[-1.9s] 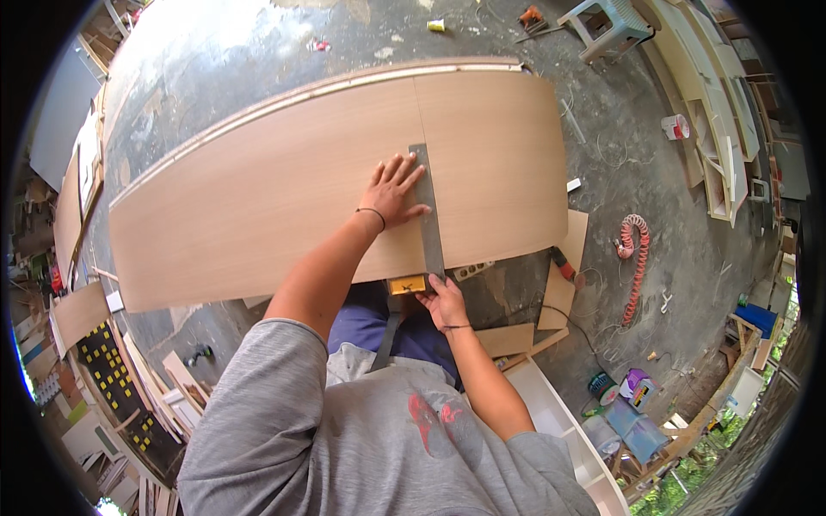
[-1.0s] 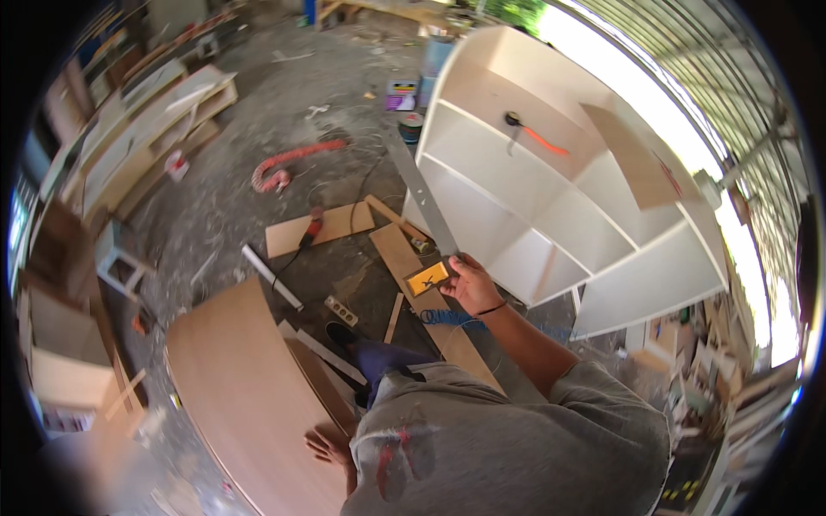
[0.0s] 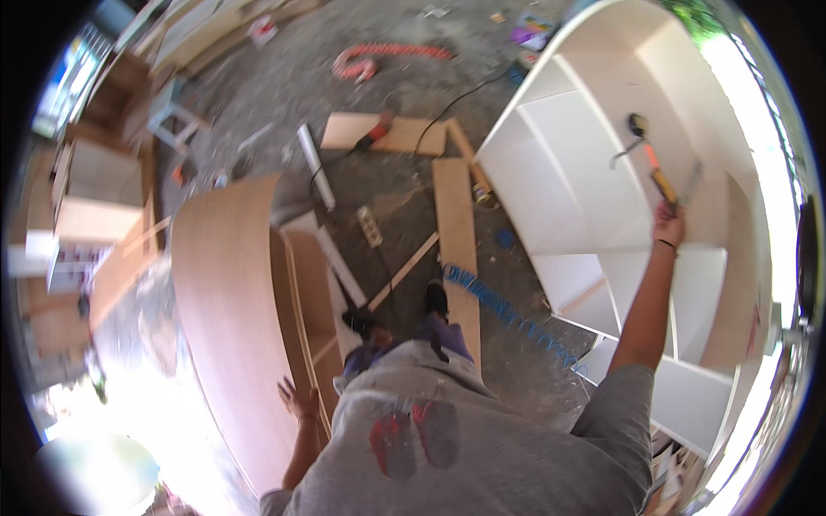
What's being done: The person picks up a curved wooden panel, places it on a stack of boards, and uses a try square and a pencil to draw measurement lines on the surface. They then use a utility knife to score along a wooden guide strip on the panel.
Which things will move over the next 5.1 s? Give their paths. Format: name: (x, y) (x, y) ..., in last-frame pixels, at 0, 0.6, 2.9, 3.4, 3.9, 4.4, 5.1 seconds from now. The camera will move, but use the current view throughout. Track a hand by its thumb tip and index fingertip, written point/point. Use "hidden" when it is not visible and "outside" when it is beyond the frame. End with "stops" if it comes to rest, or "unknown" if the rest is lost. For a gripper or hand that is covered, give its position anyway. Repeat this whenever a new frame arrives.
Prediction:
try square with yellow handle: (671, 191) (670, 185) (646, 190) hidden hidden hidden hidden
large plywood panel: (232, 322) (232, 322) (232, 322) (232, 322) (232, 322) (232, 322) (245, 382)
wooden guide strip: (404, 271) (404, 271) (404, 271) (408, 276) (410, 277) (439, 229) (302, 288)
red utility knife: (754, 330) (754, 330) (402, 244) (418, 250) (428, 254) (394, 257) (301, 263)
left hand: (319, 392)/(283, 379) (340, 396)/(316, 389) (397, 415)/(376, 412) (392, 412)/(366, 419) (389, 413)/(361, 412) (361, 406)/(362, 414) (314, 418)/(321, 414)
right hand: (679, 206)/(670, 199) (673, 193)/(665, 194) (397, 254)/(404, 253) (418, 267)/(420, 268) (415, 262)/(426, 262) (436, 218)/(442, 213) (278, 270)/(282, 269)

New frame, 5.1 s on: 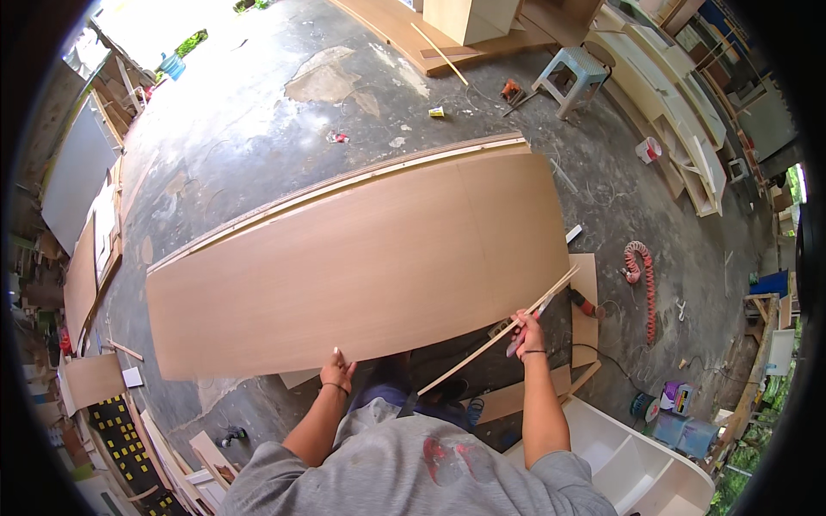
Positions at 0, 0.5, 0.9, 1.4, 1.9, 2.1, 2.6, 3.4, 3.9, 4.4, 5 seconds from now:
large plywood panel: (368, 268) (369, 251) (396, 251) (417, 254) (425, 259) stops
wooden guide strip: (501, 335) (497, 327) (506, 318) (524, 293) (470, 215) (466, 212) (468, 217) stops
red utility knife: (525, 330) (521, 335) (532, 331) (541, 319) (466, 210) (471, 224) (465, 254) (467, 275) stops
left hand: (335, 348)/(338, 350) (392, 280)/(382, 272) (443, 199)/(433, 176) (437, 192)/(429, 174) (433, 189)/(430, 168) (439, 193)/(441, 174) (449, 206)/(447, 181) stops
right hand: (522, 314)/(521, 315) (521, 313)/(522, 316) (528, 320)/(527, 317) (529, 308)/(532, 309) (463, 218)/(472, 218) (466, 234)/(475, 220) (469, 261)/(475, 240) (475, 284)/(482, 261) stops

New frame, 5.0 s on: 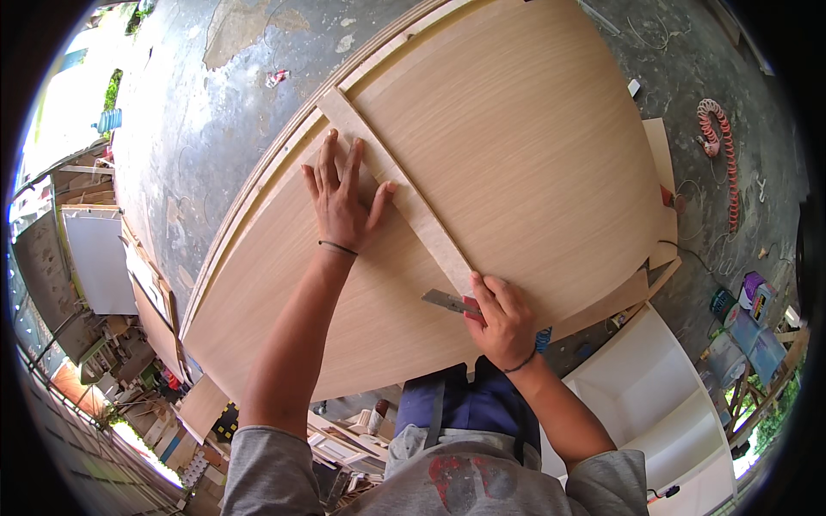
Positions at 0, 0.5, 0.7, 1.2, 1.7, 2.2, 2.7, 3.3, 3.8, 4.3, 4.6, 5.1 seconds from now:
wooden guide strip: (421, 222) (433, 238) stops
red utility knife: (458, 306) (460, 300) (458, 300) (576, 303) (506, 214) (386, 136) (385, 137) (384, 140) (419, 184) (459, 242) (480, 276) (414, 157)
left hand: (388, 183)/(358, 142) (423, 231)/(359, 140) (423, 236)/(355, 138) (425, 237)/(358, 139) (427, 237)/(362, 139) (432, 234)/(370, 141) unknown
right hand: (473, 307)/(477, 274) (473, 308)/(477, 274) (472, 306)/(479, 276) (571, 314)/(567, 289) (494, 229)/(499, 214) (391, 152)/(413, 152) (392, 151)/(410, 150) (393, 155)/(411, 154) (430, 199)/(446, 204) (469, 259)/(482, 262) (486, 289)/(499, 294) (424, 179)/(441, 176)

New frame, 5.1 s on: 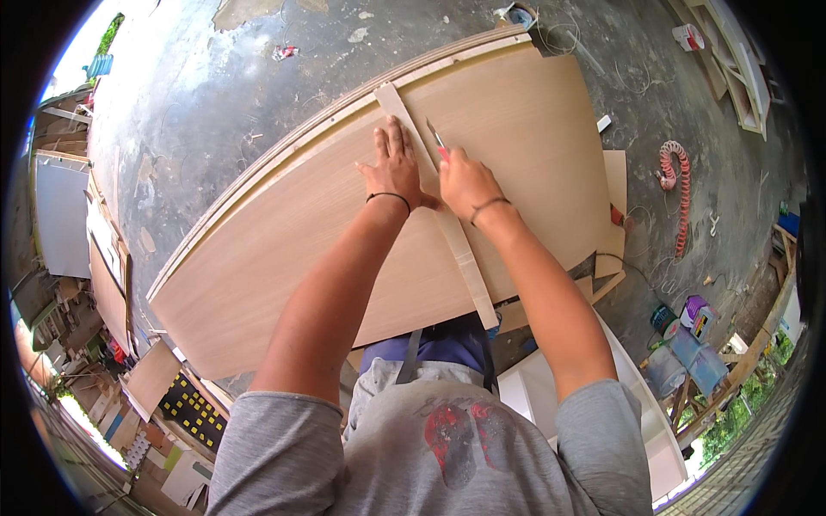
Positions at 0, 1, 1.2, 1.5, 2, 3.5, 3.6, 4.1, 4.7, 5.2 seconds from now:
red utility knife: (440, 148) (446, 189) (460, 220) (473, 253) (428, 135) (467, 235) (470, 231) (458, 192) (464, 193) (488, 182)
right hand: (446, 165)/(455, 165) (456, 202)/(460, 204) (468, 232)/(474, 235) (478, 265)/(487, 265) (435, 152)/(444, 151) (473, 245)/(478, 246) (470, 245)/(481, 241) (447, 216)/(466, 204) (450, 218)/(470, 200) (483, 203)/(491, 186)

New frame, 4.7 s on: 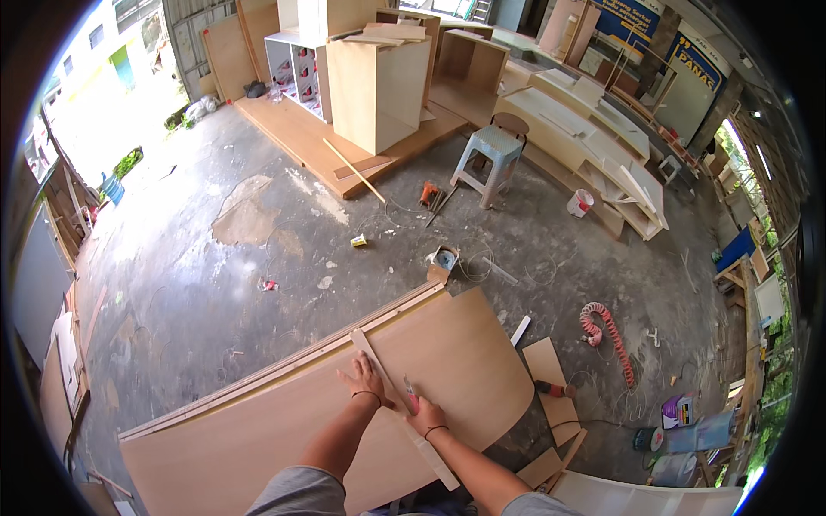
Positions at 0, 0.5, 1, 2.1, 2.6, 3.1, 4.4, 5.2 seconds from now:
red utility knife: (413, 399) (426, 386) (397, 368) (384, 369) (399, 393) (416, 419) (377, 360) (400, 393)
right hand: (405, 416)/(418, 403) (425, 399)/(429, 388) (396, 381)/(404, 375) (387, 379)/(394, 373) (403, 406)/(408, 400) (420, 431)/(425, 424) (381, 371)/(388, 365) (401, 403)/(408, 397)

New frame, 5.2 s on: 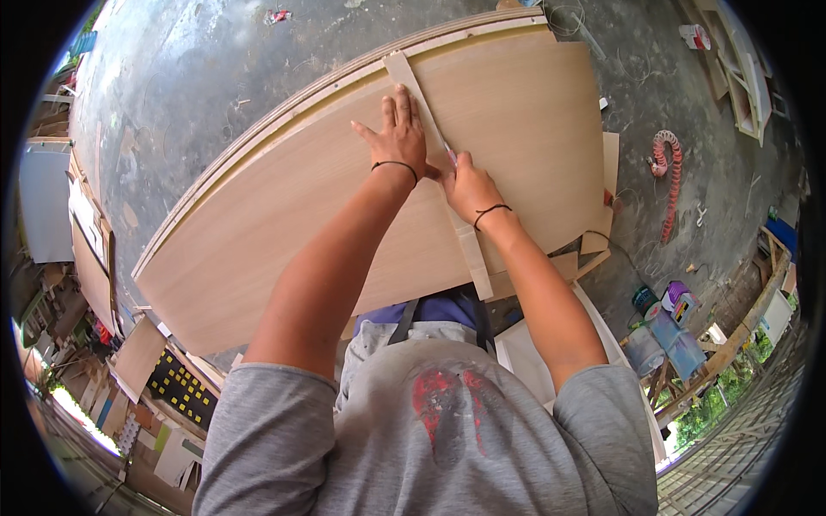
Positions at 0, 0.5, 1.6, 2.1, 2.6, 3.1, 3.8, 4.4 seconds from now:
large plywood panel: (394, 206) (394, 206) (382, 192) (335, 200) (273, 261) (298, 214) (325, 182) (333, 181)
wooden guide strip: hidden (443, 179) (444, 183) (317, 228) (279, 389) (319, 330) (287, 325) (232, 312)
red utility knife: (452, 156) (469, 205) (558, 247) (557, 253) (553, 250) (548, 247) (517, 223) (514, 181)
right hand: (451, 173)/(462, 164) (470, 223)/(478, 212) (547, 234)/(557, 239) (552, 232)/(561, 233) (556, 210)/(546, 220) (551, 219)/(550, 221) (496, 214)/(514, 216) (490, 183)/(512, 188)

